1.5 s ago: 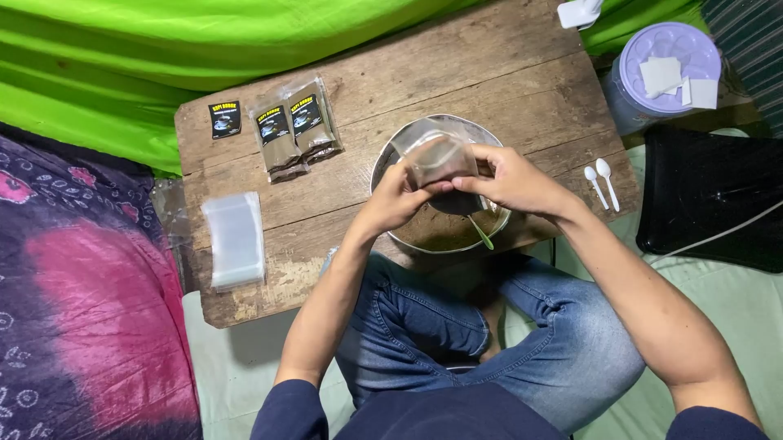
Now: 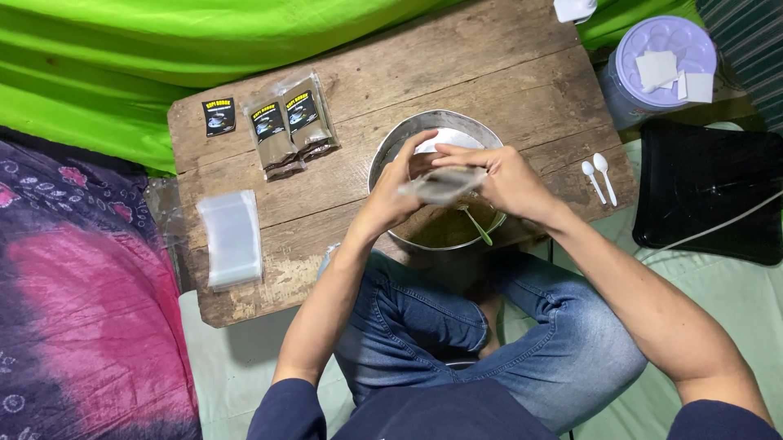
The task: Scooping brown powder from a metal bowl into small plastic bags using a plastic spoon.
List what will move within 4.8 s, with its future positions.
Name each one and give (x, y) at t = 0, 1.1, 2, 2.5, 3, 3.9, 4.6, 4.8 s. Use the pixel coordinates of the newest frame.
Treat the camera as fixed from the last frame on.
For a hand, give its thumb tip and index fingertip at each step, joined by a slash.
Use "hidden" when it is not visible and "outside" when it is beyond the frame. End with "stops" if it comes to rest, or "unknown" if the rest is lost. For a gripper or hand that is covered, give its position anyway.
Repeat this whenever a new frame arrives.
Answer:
clear plastic pouch of brown powder: (443, 186) (427, 134) (423, 160) (428, 172) (432, 157) (445, 172) (441, 168) (438, 170)
left hand: (430, 203)/(436, 129) (439, 181)/(432, 156) (442, 194)/(437, 143) (445, 188)/(436, 130) (439, 185)/(437, 143) (436, 188)/(428, 148) (425, 164)/(430, 157) (417, 159)/(425, 154)
right hand: (451, 178)/(435, 161) (468, 151)/(458, 140) (454, 183)/(443, 170) (448, 190)/(435, 181) (448, 181)/(442, 149) (469, 155)/(463, 165) (459, 147)/(464, 177) (453, 161)/(441, 152)

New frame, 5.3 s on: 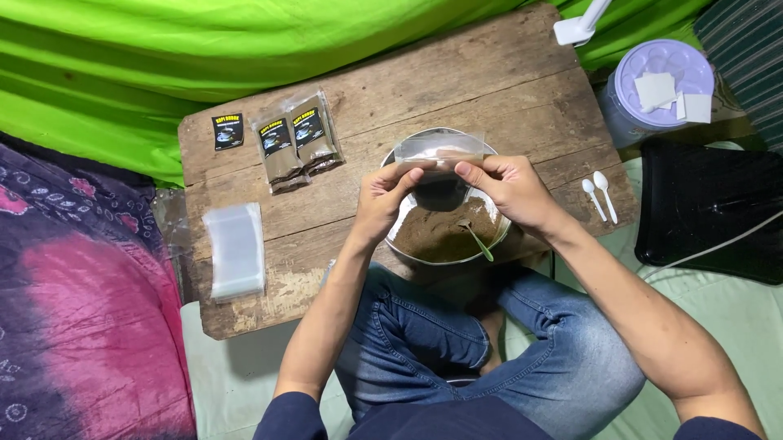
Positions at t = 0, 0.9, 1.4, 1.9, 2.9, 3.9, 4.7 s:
clear plastic pouch of brown powder: (440, 171) (439, 175) (447, 165) (400, 157) (428, 174) (419, 172) (420, 155)
left hand: (422, 170)/(430, 158) (410, 156)/(428, 140) (453, 184)/(424, 136) (446, 180)/(402, 120) (461, 215)/(432, 147) (460, 210)/(430, 133) (455, 207)/(428, 129)
right hand: (458, 167)/(451, 175) (463, 165)/(460, 149) (471, 157)/(473, 144) (445, 205)/(450, 135) (461, 206)/(445, 164) (459, 208)/(446, 140) (450, 202)/(444, 174)

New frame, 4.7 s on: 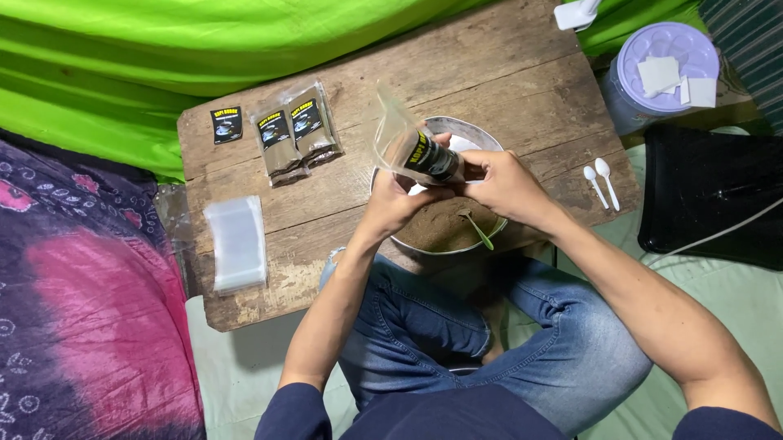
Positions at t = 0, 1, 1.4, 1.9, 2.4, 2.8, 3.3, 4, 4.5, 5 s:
clear plastic pouch of brown powder: (416, 147) (466, 145) (476, 143) (465, 134) (454, 142) (433, 149) (434, 135) (431, 168) (432, 157) (431, 148)
left hand: (453, 198)/(423, 120) (452, 187)/(437, 127) (435, 187)/(434, 126) (461, 208)/(430, 133) (456, 211)/(437, 150) (440, 182)/(428, 153) (453, 202)/(442, 159) (447, 183)/(443, 176) (443, 186)/(443, 174) (441, 188)/(438, 187)
right hand: (448, 193)/(441, 165) (440, 196)/(446, 142) (438, 192)/(439, 162) (452, 183)/(461, 146) (449, 183)/(462, 174) (449, 194)/(454, 173) (466, 197)/(465, 182) (447, 199)/(441, 139) (446, 190)/(441, 180) (449, 184)/(441, 174)

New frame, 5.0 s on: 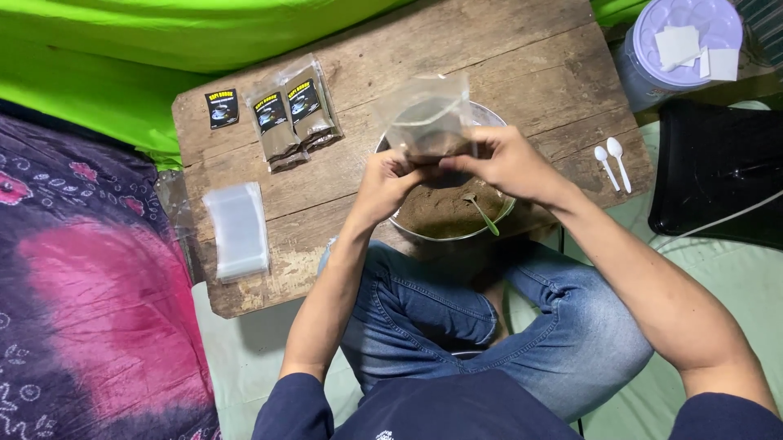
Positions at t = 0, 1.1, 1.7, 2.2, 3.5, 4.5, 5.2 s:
clear plastic pouch of brown powder: (431, 128) (429, 145) (429, 155) (431, 154) (381, 157) (382, 166) (392, 161)
left hand: (441, 172)/(438, 170) (422, 150)/(425, 175) (393, 143)/(412, 170) (402, 143)/(414, 178) (323, 131)/(373, 130) (327, 128)/(380, 131) (323, 133)/(378, 134)
right hand: (449, 167)/(441, 156) (440, 154)/(429, 149) (459, 124)/(451, 149) (449, 119)/(434, 108) (422, 149)/(411, 157) (407, 183)/(399, 171) (419, 205)/(403, 155)

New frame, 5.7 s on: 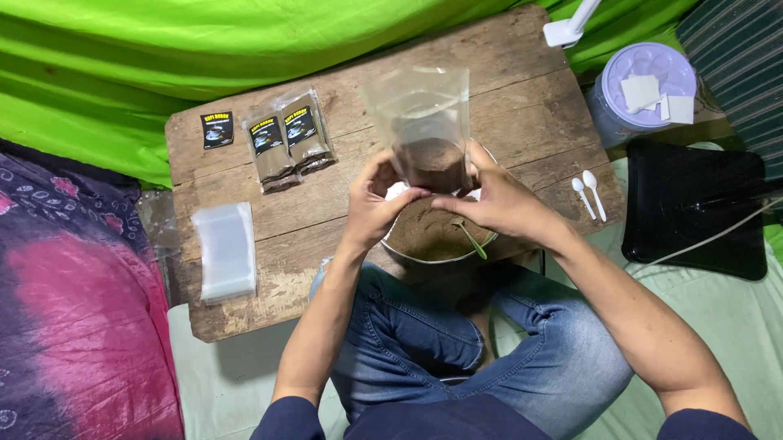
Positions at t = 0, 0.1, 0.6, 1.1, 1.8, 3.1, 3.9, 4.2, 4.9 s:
clear plastic pouch of brown powder: (427, 134) (414, 116) (433, 128) (427, 138) (422, 162) (430, 155) (427, 153) (423, 154) (435, 167)
left hand: (430, 194)/(411, 159) (434, 189)/(408, 146) (434, 195)/(417, 145) (430, 193)/(421, 162) (435, 196)/(435, 177) (429, 202)/(426, 197) (430, 187)/(424, 179) (440, 194)/(421, 172) (435, 197)/(436, 186)
right hand: (429, 207)/(440, 158) (436, 204)/(442, 166) (445, 197)/(444, 178) (433, 192)/(434, 174) (424, 196)/(430, 175) (439, 194)/(437, 176) (432, 198)/(431, 159) (437, 188)/(432, 192) (437, 195)/(434, 161)

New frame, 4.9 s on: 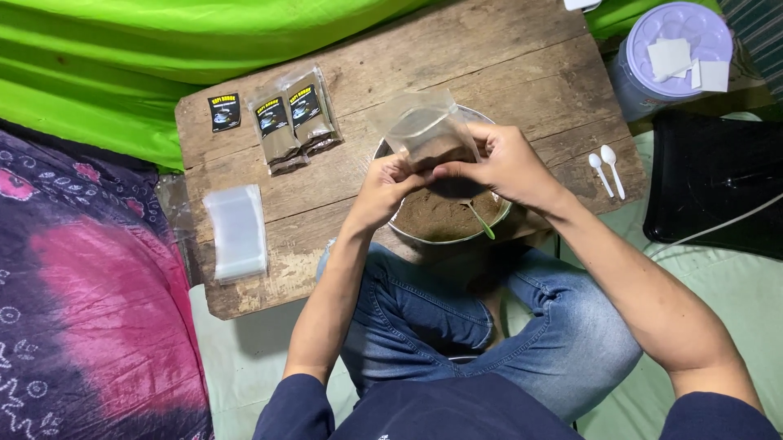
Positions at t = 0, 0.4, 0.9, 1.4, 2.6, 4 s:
clear plastic pouch of brown powder: (437, 147) (435, 140) (435, 150) (434, 148) (433, 157) (426, 133)
left hand: (438, 178)/(439, 167) (434, 177)/(431, 164) (438, 171)/(439, 160) (425, 173)/(426, 163) (426, 156)/(426, 156) (475, 186)/(392, 115)
right hand: (438, 176)/(435, 140) (444, 154)/(450, 163) (435, 177)/(430, 136) (445, 151)/(436, 140) (450, 156)/(443, 146) (455, 137)/(450, 132)

